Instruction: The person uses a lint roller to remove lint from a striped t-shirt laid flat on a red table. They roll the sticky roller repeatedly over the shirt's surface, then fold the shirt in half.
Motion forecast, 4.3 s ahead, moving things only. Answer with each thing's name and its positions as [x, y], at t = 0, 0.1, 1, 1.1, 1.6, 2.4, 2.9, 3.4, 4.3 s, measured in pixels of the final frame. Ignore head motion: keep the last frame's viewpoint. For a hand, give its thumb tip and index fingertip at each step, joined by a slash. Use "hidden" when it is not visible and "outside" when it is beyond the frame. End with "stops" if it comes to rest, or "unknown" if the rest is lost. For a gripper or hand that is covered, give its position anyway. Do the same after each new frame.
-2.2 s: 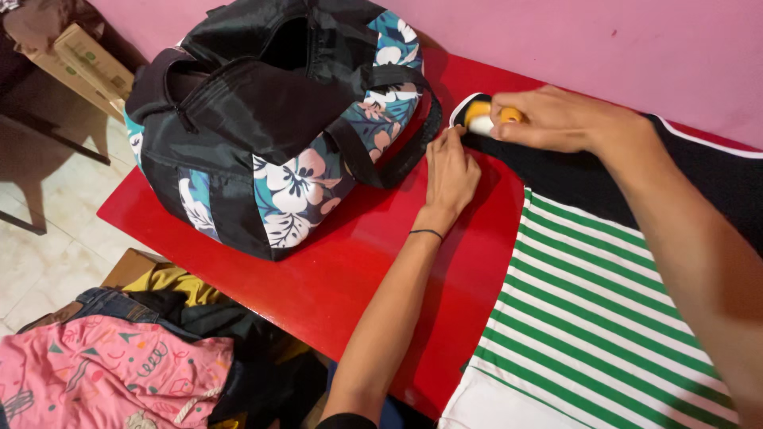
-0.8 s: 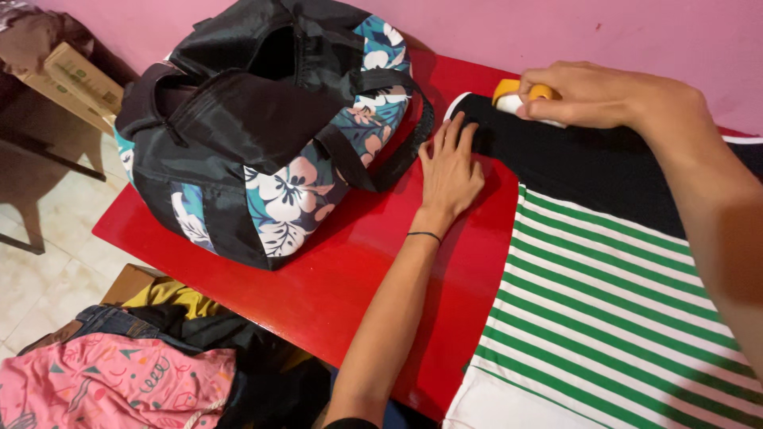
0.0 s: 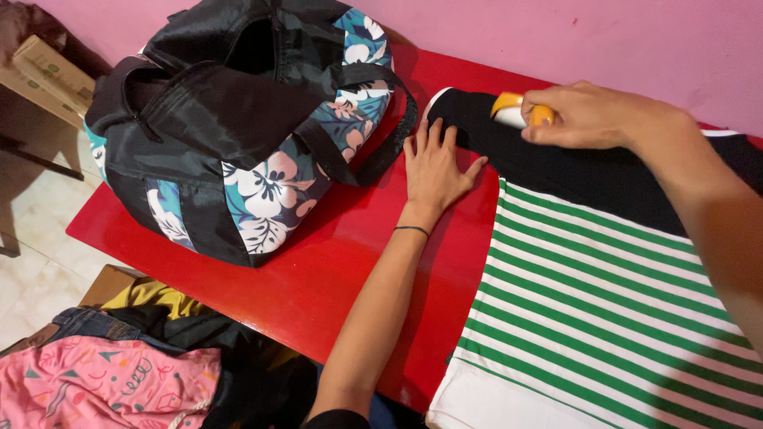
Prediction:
yellow lint roller: [516, 111] [520, 109] [525, 165] [530, 152] [527, 221] [525, 261] [508, 329] [495, 363] outside
left hand: [484, 162]/[452, 130] [484, 161]/[452, 129] [480, 161]/[466, 137] [480, 162]/[464, 135] [484, 163]/[462, 136] [481, 165]/[462, 137] [517, 216]/[518, 183] [539, 240]/[550, 191] [560, 259]/[567, 206]
right hand: [534, 136]/[546, 128] [533, 141]/[549, 128] [536, 207]/[534, 183] [543, 205]/[541, 169] [549, 281]/[536, 240] [525, 355]/[506, 281] [521, 424]/[494, 341] outside/[480, 394] outside

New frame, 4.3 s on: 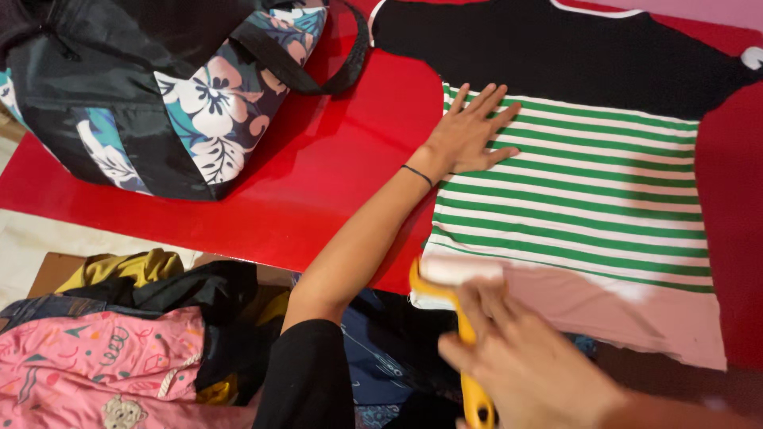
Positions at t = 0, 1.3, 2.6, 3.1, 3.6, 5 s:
yellow lint roller: [463, 304] [526, 269] [536, 132] [533, 75] [527, 27] [523, 64]
left hand: [516, 150]/[516, 102] [511, 132]/[499, 89] [471, 119]/[470, 83] [469, 118]/[465, 75] [473, 112]/[462, 74] [470, 112]/[457, 72]
right hand: [467, 401]/[471, 352] [536, 375]/[521, 297] [534, 224]/[521, 164] [532, 151]/[527, 104] [525, 89]/[532, 55] [537, 132]/[519, 90]

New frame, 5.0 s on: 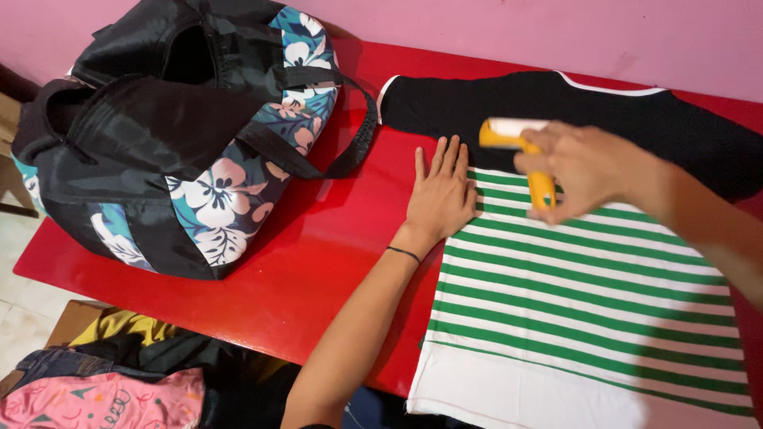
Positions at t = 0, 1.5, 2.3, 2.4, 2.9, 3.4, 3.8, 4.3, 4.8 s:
yellow lint roller: [525, 145] [539, 98] [680, 115] [680, 117] [534, 166] [512, 202] [506, 233] [516, 207] [513, 224]
left hand: [471, 186]/[459, 145] [468, 179]/[460, 150] [464, 118]/[453, 85] [464, 118]/[454, 85] [465, 180]/[457, 143] [461, 179]/[454, 141] [465, 149]/[462, 125] [538, 130]/[531, 95] [465, 149]/[477, 120]
right hand: [538, 214]/[521, 169] [522, 172]/[534, 125] [615, 172]/[642, 130] [616, 176]/[642, 136] [519, 247]/[520, 199] [508, 283]/[497, 224] [492, 316]/[490, 255] [496, 296]/[496, 234] [497, 308]/[494, 241]

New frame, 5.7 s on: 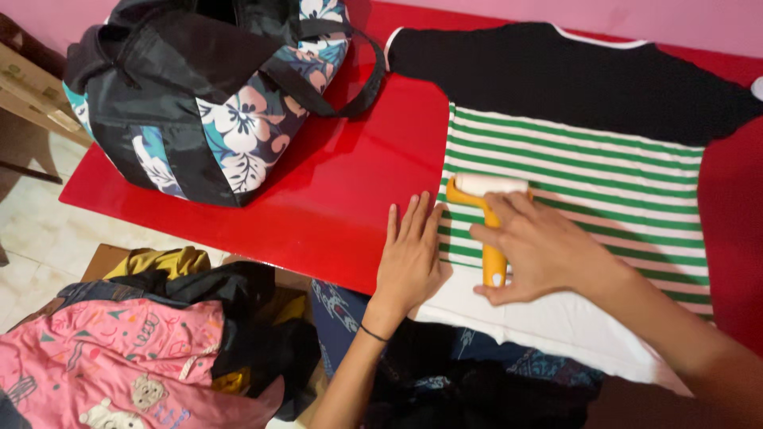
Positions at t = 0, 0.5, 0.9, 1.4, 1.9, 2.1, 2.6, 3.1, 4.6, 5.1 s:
yellow lint roller: [489, 206] [484, 290] [481, 335] [490, 361] [503, 305] [505, 325] [510, 284] [512, 249] [520, 222] [523, 178]
left hand: [441, 256]/[438, 204] [440, 257]/[448, 210] [437, 259]/[450, 214] [434, 249]/[447, 212] [445, 246]/[445, 212] [445, 247]/[444, 212] [447, 246]/[447, 212] [446, 244]/[447, 210] [449, 243]/[448, 206] [507, 264]/[500, 215]
right hand: [486, 299]/[477, 236] [468, 386]/[463, 299] outside/[487, 361] outside/[485, 391] [483, 421]/[489, 342] outside/[497, 354] [501, 380]/[498, 300] [512, 345]/[505, 276] [515, 313]/[507, 243] [536, 270]/[520, 207]

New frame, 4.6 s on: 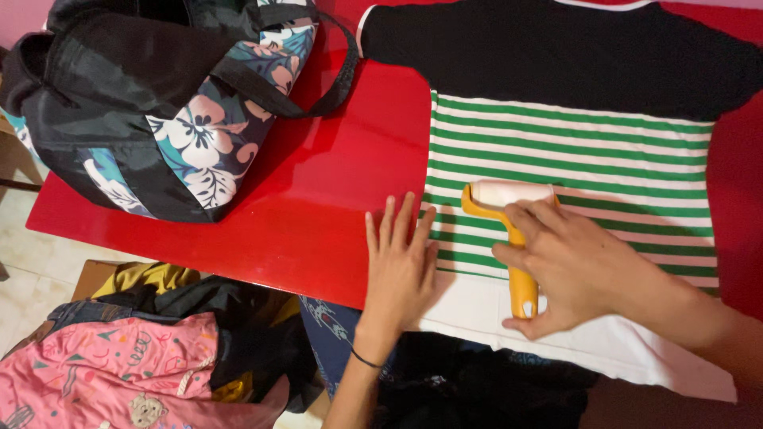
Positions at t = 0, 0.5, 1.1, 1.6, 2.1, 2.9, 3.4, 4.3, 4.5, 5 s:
yellow lint roller: [510, 218] [511, 167] [512, 133] [500, 90] [492, 46] [505, 67] outside outside [495, 10] outside
left hand: [434, 247]/[431, 207] [499, 264]/[488, 213] [500, 261]/[488, 210] [505, 270]/[480, 215] [510, 273]/[484, 220] [513, 274]/[490, 221] stops
right hand: [509, 318]/[497, 241] [530, 266]/[510, 198] [528, 218]/[503, 160] [509, 170]/[491, 119] [499, 116]/[495, 77] [520, 139]/[503, 89] [486, 72]/[488, 25] [493, 76]/[495, 31] [498, 93]/[496, 43] [490, 80]/[486, 32]

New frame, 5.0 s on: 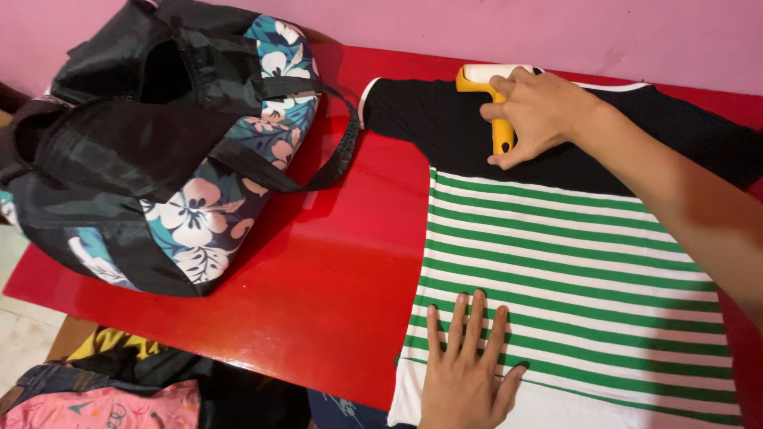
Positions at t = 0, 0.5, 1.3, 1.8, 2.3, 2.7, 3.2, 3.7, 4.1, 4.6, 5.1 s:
yellow lint roller: [497, 92] [500, 149] [507, 195] [499, 205] [496, 235] [493, 278] [493, 426] outside outside outside [513, 423]
left hand: [523, 369]/[498, 308] [525, 366]/[500, 308] [525, 380]/[503, 318] [523, 383]/[501, 323] [521, 388]/[499, 338] [423, 366]/[413, 334] [407, 367]/[410, 339] [427, 357]/[434, 340] [467, 240]/[451, 213] [448, 191]/[418, 151] [462, 169]/[437, 131]
right hand: [497, 166]/[492, 120] [509, 225]/[494, 176] [523, 282]/[496, 222] [508, 298]/[485, 232] [514, 332]/[486, 262] [505, 381]/[487, 304] outside outside outside outside outside

